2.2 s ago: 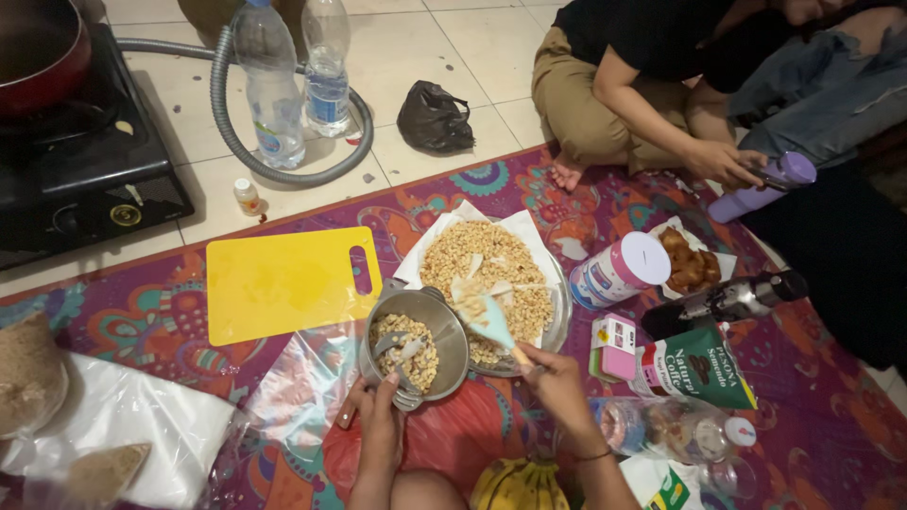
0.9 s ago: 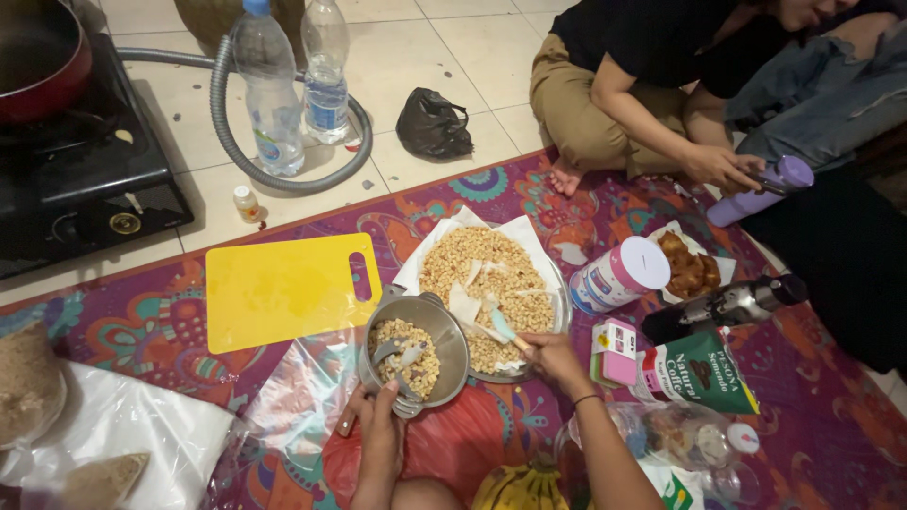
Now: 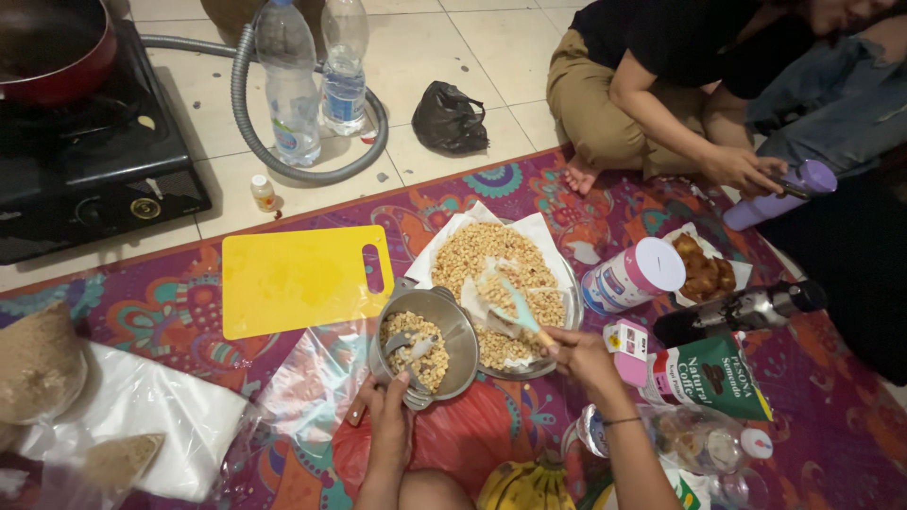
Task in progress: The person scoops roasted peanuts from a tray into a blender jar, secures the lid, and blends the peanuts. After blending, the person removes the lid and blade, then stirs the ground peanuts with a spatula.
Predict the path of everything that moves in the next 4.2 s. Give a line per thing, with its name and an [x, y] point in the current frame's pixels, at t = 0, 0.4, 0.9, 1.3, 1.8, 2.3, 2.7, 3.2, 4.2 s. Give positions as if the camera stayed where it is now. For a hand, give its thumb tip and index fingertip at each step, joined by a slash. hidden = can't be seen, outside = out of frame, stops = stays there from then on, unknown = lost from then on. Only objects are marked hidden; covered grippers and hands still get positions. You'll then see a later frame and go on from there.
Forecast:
steel blender jar with blade: [428, 344] [429, 343] [426, 344] [425, 345] [425, 341] [424, 340] [425, 342] [432, 345] [401, 341]
mint spatula with wooden handle: [537, 330] [509, 350] [527, 252] [515, 277] [524, 304] [545, 303] [512, 344] [531, 352] [567, 361]
left hand: [401, 375]/[390, 367] [402, 373]/[392, 365] [400, 375]/[383, 361] [399, 374]/[385, 362] [400, 373]/[384, 362] [399, 372]/[384, 363] [404, 371]/[381, 355] [398, 364]/[406, 366] [373, 378]/[368, 360]
right hand: [550, 347]/[541, 328] [529, 369]/[514, 345] [538, 258]/[532, 250] [522, 284]/[514, 270] [536, 310]/[524, 301] [556, 314]/[548, 299] [524, 354]/[515, 335] [554, 374]/[535, 350] [577, 380]/[567, 357]

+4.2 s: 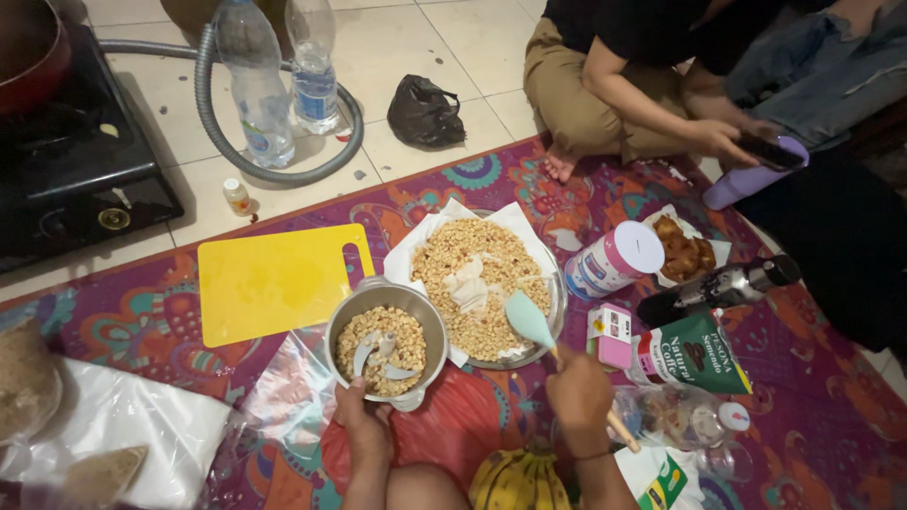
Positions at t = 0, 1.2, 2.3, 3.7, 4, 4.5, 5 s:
steel blender jar with blade: [385, 341] [410, 344] [411, 344] [410, 344] [411, 344] [407, 344] [401, 341]
mint spatula with wooden handle: [553, 351] [563, 343] [535, 330] [536, 325] [517, 337] [521, 329] [522, 330]
left hand: [358, 381]/[353, 362] [381, 376]/[367, 363] [383, 375]/[367, 362] [382, 376]/[368, 362] [383, 375]/[369, 359] [380, 376]/[365, 360] [375, 376]/[365, 362]
right hand: [563, 370]/[552, 347] [561, 354]/[561, 344] [536, 343]/[537, 323] [540, 347]/[541, 325] [527, 362]/[522, 337] [536, 351]/[523, 324] [525, 351]/[525, 328]

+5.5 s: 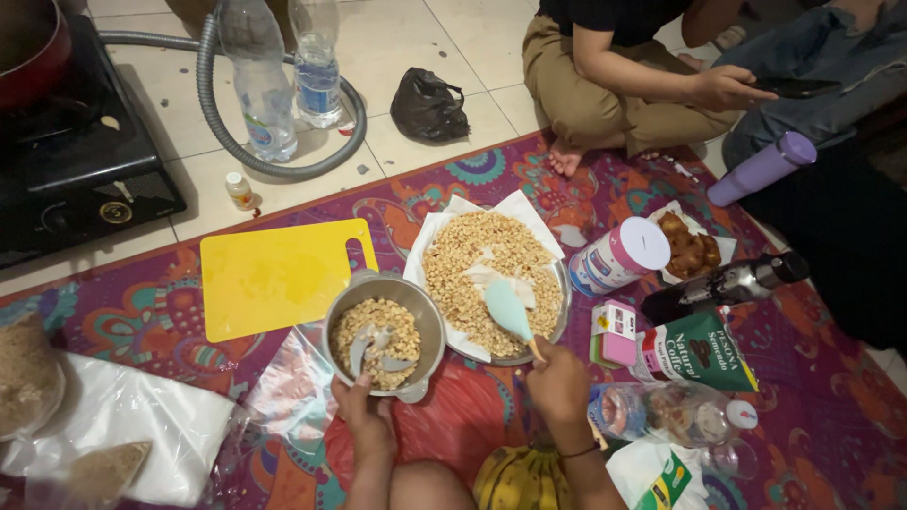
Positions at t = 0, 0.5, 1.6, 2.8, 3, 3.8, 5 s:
steel blender jar with blade: [384, 334] [355, 336] [370, 334] [372, 334] [372, 334] [374, 334] [377, 329]
mint spatula with wooden handle: [531, 343] [504, 345] [525, 292] [519, 260] [521, 259] [565, 235] [609, 316]
white paper towel: [490, 282] [490, 282] [484, 278] [484, 272] [486, 273] [499, 265] [535, 346]
left hand: [363, 379]/[347, 358] [340, 385]/[322, 364] [352, 382]/[330, 359] [352, 380]/[332, 357] [352, 380]/[333, 356] [353, 379]/[333, 356] [357, 374]/[337, 353]
right hand: [539, 360]/[536, 333] [492, 368]/[502, 347] [505, 304]/[510, 307] [508, 275]/[513, 279] [510, 277]/[513, 278] [545, 247]/[550, 248] [568, 342]/[583, 337]

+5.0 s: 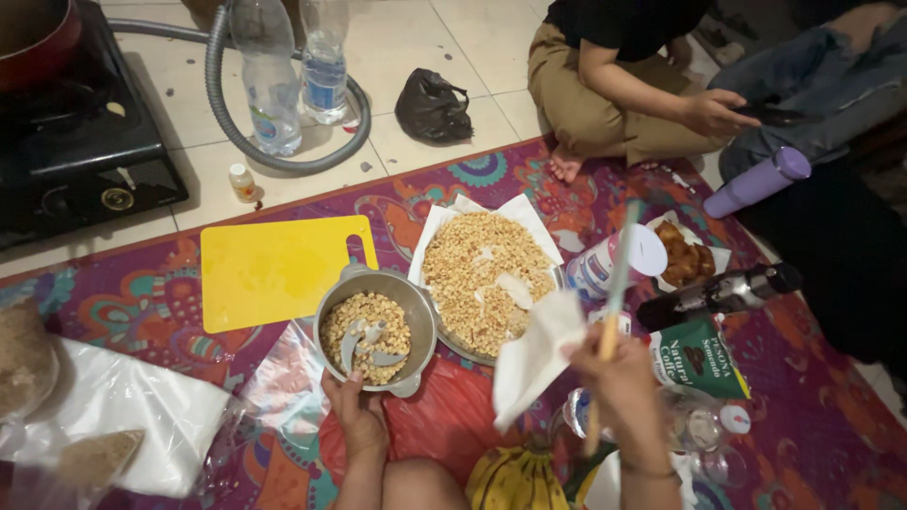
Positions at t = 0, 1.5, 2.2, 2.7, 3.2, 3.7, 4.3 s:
mint spatula with wooden handle: [609, 326] [569, 258] [588, 226] [601, 303] [534, 404] [542, 319] [565, 324]
white paper towel: [536, 354] [457, 405] stops
white paper towel: [514, 290] [527, 283] [520, 248] [539, 321] [479, 442] [470, 435] [470, 435]
right hand: [568, 350]/[583, 346] [537, 274]/[554, 274] [548, 239]/[566, 244] [561, 312]/[587, 317] [504, 452]/[503, 433] [531, 345]/[545, 340] [536, 356]/[548, 355]

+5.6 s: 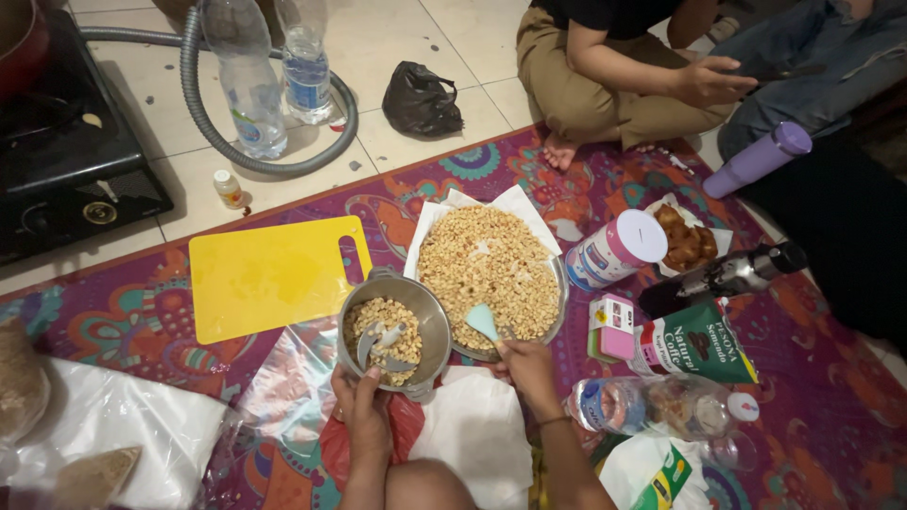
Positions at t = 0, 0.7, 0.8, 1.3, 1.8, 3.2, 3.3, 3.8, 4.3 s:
mint spatula with wooden handle: [499, 344] [517, 330] [524, 329] [514, 340] [574, 350] [519, 329] [525, 332] [534, 330] [495, 354]
right hand: [500, 345]/[495, 344] [526, 337]/[520, 330] [533, 337]/[529, 329] [524, 347]/[521, 337] [573, 353]/[573, 347] [524, 337]/[521, 326] [528, 338]/[526, 328] [541, 343]/[538, 332] [506, 366]/[500, 344]

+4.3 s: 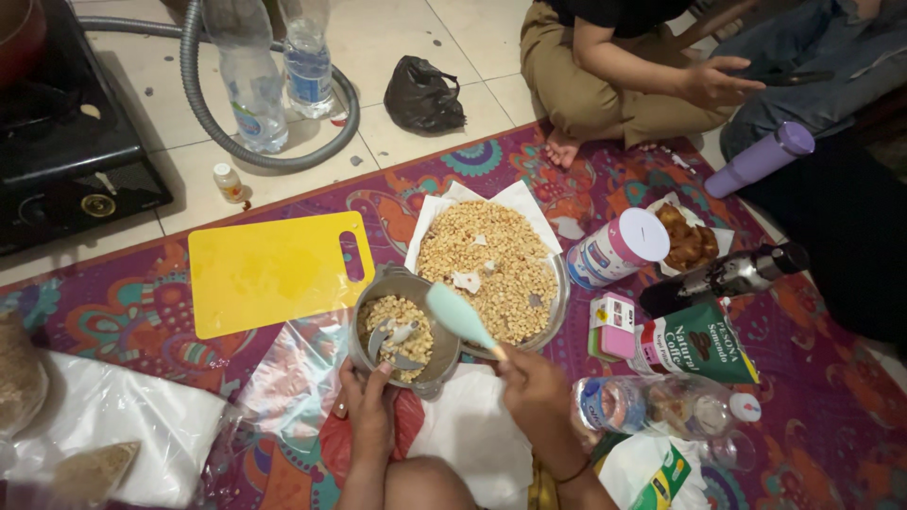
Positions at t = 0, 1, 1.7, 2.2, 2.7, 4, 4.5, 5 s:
steel blender jar with blade: [405, 329] [407, 331] [408, 328] [411, 329] [410, 331] [410, 328] [384, 409] outside
mint spatula with wooden handle: [497, 351] [495, 327] [527, 326] [497, 354] [541, 364] [518, 345] [516, 377] [529, 410]
left hand: [381, 366]/[362, 349] [382, 367]/[362, 347] [387, 368]/[366, 347] [390, 365]/[367, 344] [387, 371]/[367, 346] [389, 372]/[366, 355] [333, 474]/[323, 427] outside
right hand: [508, 364]/[502, 341] [499, 330]/[494, 324] [534, 336]/[532, 324] [504, 362]/[503, 343] [540, 368]/[544, 367] [527, 359]/[523, 346] [509, 368]/[522, 357] [317, 449]/[313, 428]

